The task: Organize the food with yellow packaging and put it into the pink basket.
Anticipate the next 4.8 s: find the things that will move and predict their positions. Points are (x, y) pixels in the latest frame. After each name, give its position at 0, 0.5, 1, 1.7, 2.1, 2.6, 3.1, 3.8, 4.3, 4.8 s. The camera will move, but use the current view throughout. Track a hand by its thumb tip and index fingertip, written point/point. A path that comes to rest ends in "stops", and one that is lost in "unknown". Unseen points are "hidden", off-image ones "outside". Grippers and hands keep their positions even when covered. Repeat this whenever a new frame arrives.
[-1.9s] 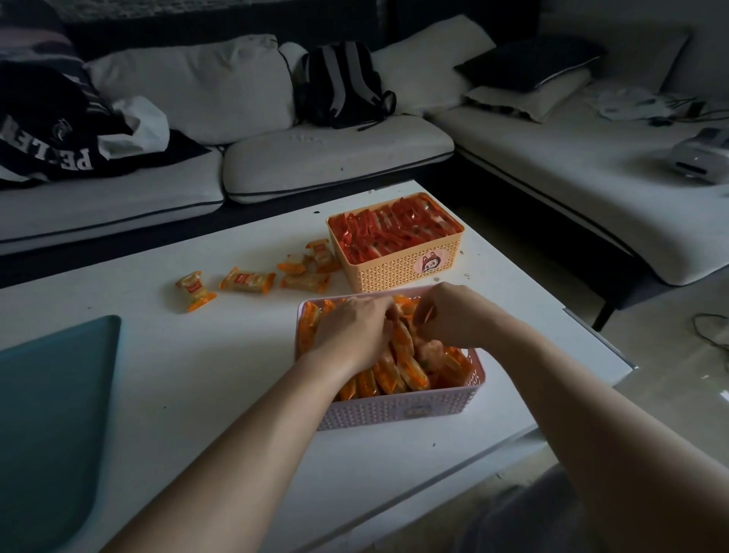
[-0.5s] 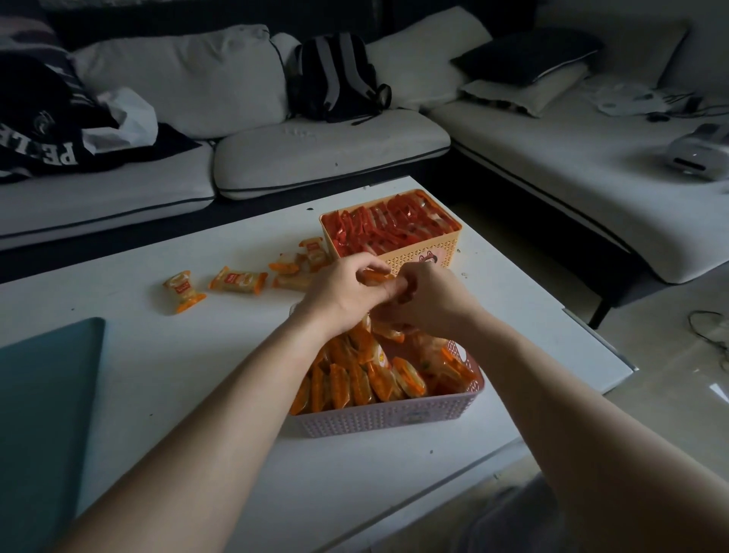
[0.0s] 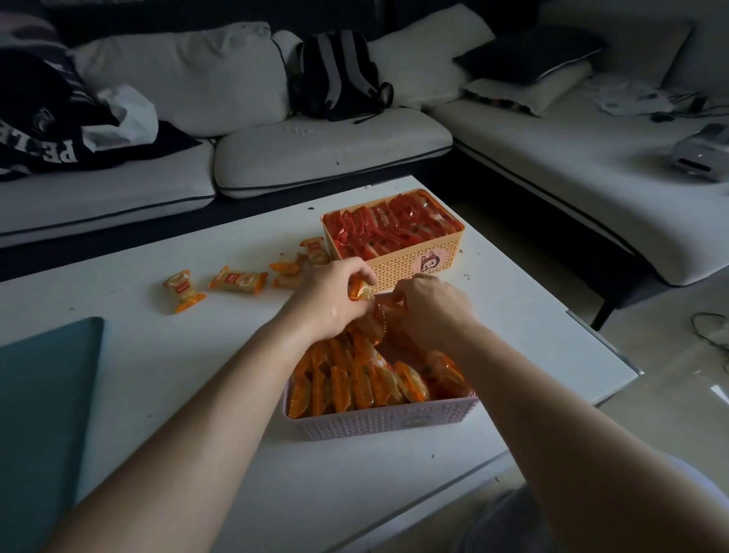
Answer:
yellow snack packet: (449, 376) (449, 376) (449, 376) (449, 376) (449, 376) (449, 376) (449, 376) (449, 376) (462, 381) (453, 339)
yellow snack packet: (432, 358) (432, 358) (432, 358) (425, 332) (426, 348) (424, 355) (413, 329) (414, 327) (417, 334) (417, 333)
yellow snack packet: (362, 290) (380, 308) (394, 324) (392, 316) (395, 326) (392, 329) (392, 326) hidden hidden hidden
left hand: (373, 302)/(375, 279) (399, 322)/(386, 286) (390, 311)/(393, 303) (404, 332)/(396, 329) (397, 338)/(396, 314) (396, 333)/(399, 309) (394, 331)/(394, 288) (416, 333)/(413, 290) (410, 327)/(415, 309) (391, 319)/(414, 300)
right hand: (397, 301)/(397, 289) (401, 304)/(406, 298) (425, 324)/(424, 309) (436, 298)/(426, 303) (438, 307)/(433, 302) (427, 351)/(416, 327) (417, 304)/(403, 290) (421, 310)/(417, 299) (433, 364)/(440, 339) (452, 300)/(452, 294)

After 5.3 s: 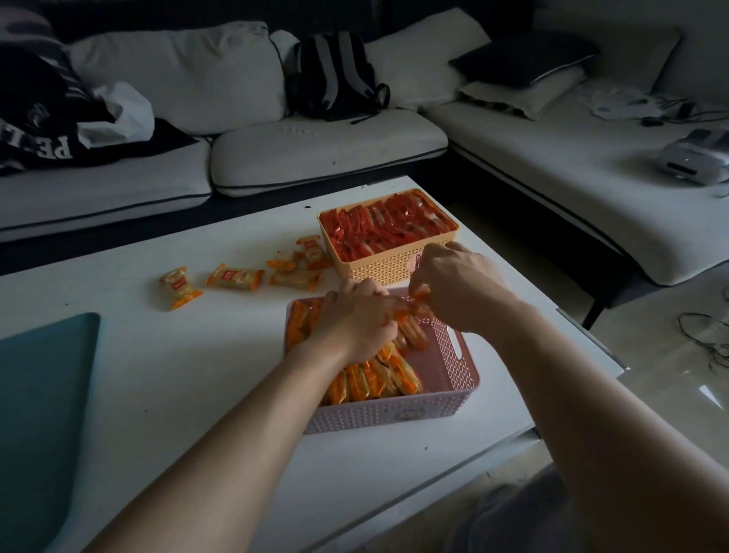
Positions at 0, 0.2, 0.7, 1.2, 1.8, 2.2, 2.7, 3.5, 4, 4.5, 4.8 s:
yellow snack packet: (180, 287) (180, 287) (180, 287) (180, 287) (180, 287) (180, 287) (180, 287) (169, 276) (207, 274) (259, 279) (222, 260)
yellow snack packet: (236, 277) (236, 277) (236, 277) (236, 277) (236, 277) (236, 277) (229, 273) (189, 263) (217, 270) (270, 277) (239, 258)
bunch of yellow snack packets: (298, 263) (298, 263) (298, 263) (298, 263) (298, 263) (298, 263) (298, 263) (294, 266) (297, 270) (304, 282) (274, 261)
yellow snack packet: (417, 303) (411, 291) (423, 285) (440, 294) (419, 314) (411, 328) hidden hidden hidden hidden hidden
left hand: (394, 318)/(411, 301) (397, 320)/(410, 300) (413, 312)/(410, 304) (406, 311)/(404, 291) (406, 295)/(406, 299) (397, 305)/(409, 299) (224, 292)/(234, 276) (201, 278)/(170, 271) (218, 294)/(199, 272) (281, 274)/(287, 280) (251, 259)/(254, 256)
right hand: (421, 288)/(405, 280) (411, 275)/(404, 269) (439, 269)/(425, 263) (461, 266)/(446, 266) (424, 288)/(424, 288) (426, 296)/(420, 292) (276, 256)/(267, 235) (278, 255)/(282, 241) (292, 258)/(289, 234) (285, 261)/(288, 269) (254, 241)/(262, 256)

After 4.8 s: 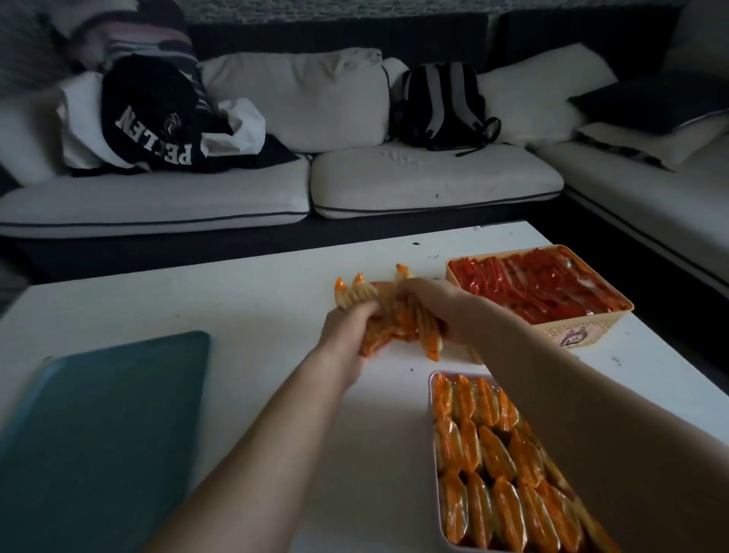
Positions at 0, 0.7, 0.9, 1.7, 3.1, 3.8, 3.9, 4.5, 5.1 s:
yellow snack packet: (351, 306) (637, 441) (613, 452) hidden hidden hidden hidden hidden hidden
yellow snack packet: (369, 306) (657, 441) (633, 456) hidden hidden hidden hidden hidden hidden
bunch of yellow snack packets: (410, 317) (692, 458) (682, 473) hidden hidden hidden hidden hidden hidden
yellow snack packet: hidden hidden hidden (621, 416) (589, 416) (587, 426) (586, 431) (557, 443) hidden
yellow snack packet: hidden hidden hidden hidden (629, 480) (652, 422) (663, 419) (640, 441) (646, 464)
left hand: (386, 310)/(386, 306) (699, 387)/(644, 377) (671, 408)/(590, 351) (680, 454)/(611, 386) (601, 408)/(572, 378) (621, 411)/(574, 391) (615, 416)/(569, 391) (576, 434)/(552, 411) (695, 444)/(643, 438)
right hand: (393, 292)/(396, 308) (720, 377)/(646, 394) (721, 381)/(644, 380) (634, 382)/(615, 355) (616, 490)/(619, 476) (664, 399)/(658, 385) (672, 394)/(668, 387) (657, 411)/(667, 401) (664, 444)/(628, 419)

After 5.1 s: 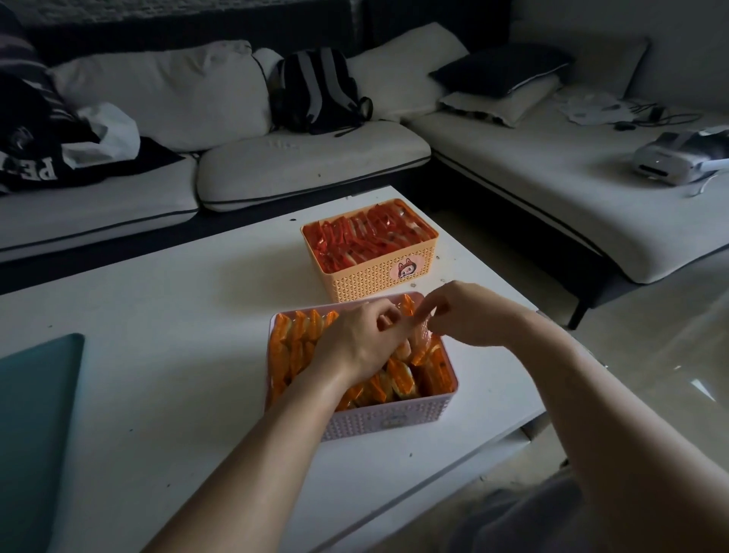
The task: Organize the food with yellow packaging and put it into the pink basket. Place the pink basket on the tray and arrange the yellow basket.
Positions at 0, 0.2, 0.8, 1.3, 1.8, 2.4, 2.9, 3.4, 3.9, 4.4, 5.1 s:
pink perforated basket: (361, 369) (361, 369) (361, 369) (361, 369) (361, 369) (361, 369) (361, 369) (361, 369) (343, 379) (55, 429) outside
yellow snack packet: (436, 371) (436, 371) (436, 371) (436, 371) (432, 376) (438, 338) (437, 353) (430, 375) hidden hidden hidden
left hand: (420, 310)/(407, 319) (401, 323)/(389, 311) (409, 321)/(393, 309) (398, 314)/(396, 300) (410, 364)/(407, 351) (414, 367)/(403, 350) (398, 342)/(410, 324) (396, 336)/(413, 319) (283, 353)/(278, 376) (13, 401)/(33, 420) outside
right hand: (426, 320)/(412, 312) (426, 339)/(408, 327) (441, 297)/(419, 298) (431, 314)/(425, 295) (426, 360)/(436, 350) (452, 306)/(456, 312) (442, 328)/(417, 314) (432, 353)/(417, 351) (411, 326)/(411, 328) (201, 330)/(199, 346) (6, 362)/outside

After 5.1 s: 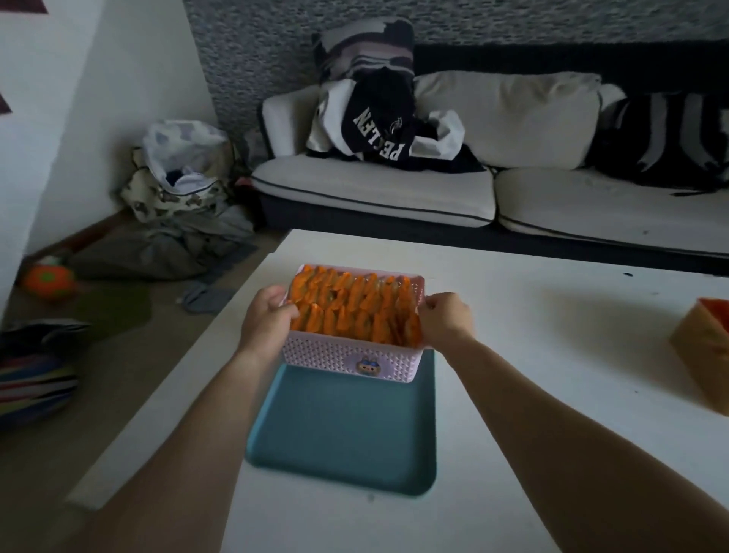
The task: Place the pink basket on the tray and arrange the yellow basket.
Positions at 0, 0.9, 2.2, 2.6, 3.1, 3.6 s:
pink perforated basket: (353, 322) (365, 307) stops
yellow basket of red packets: (709, 351) (709, 351) (637, 394) (497, 374) (344, 388) (348, 377)
left hand: (295, 313)/(292, 292) (573, 363)/(561, 336) (639, 376)/(653, 391) (474, 349)/(479, 363) (262, 392)/(270, 407) (285, 382)/(268, 380)
right hand: (429, 305)/(417, 323) (717, 366)/(695, 349) outside (690, 412)/(673, 433) (429, 401)/(432, 416) (423, 396)/(426, 410)

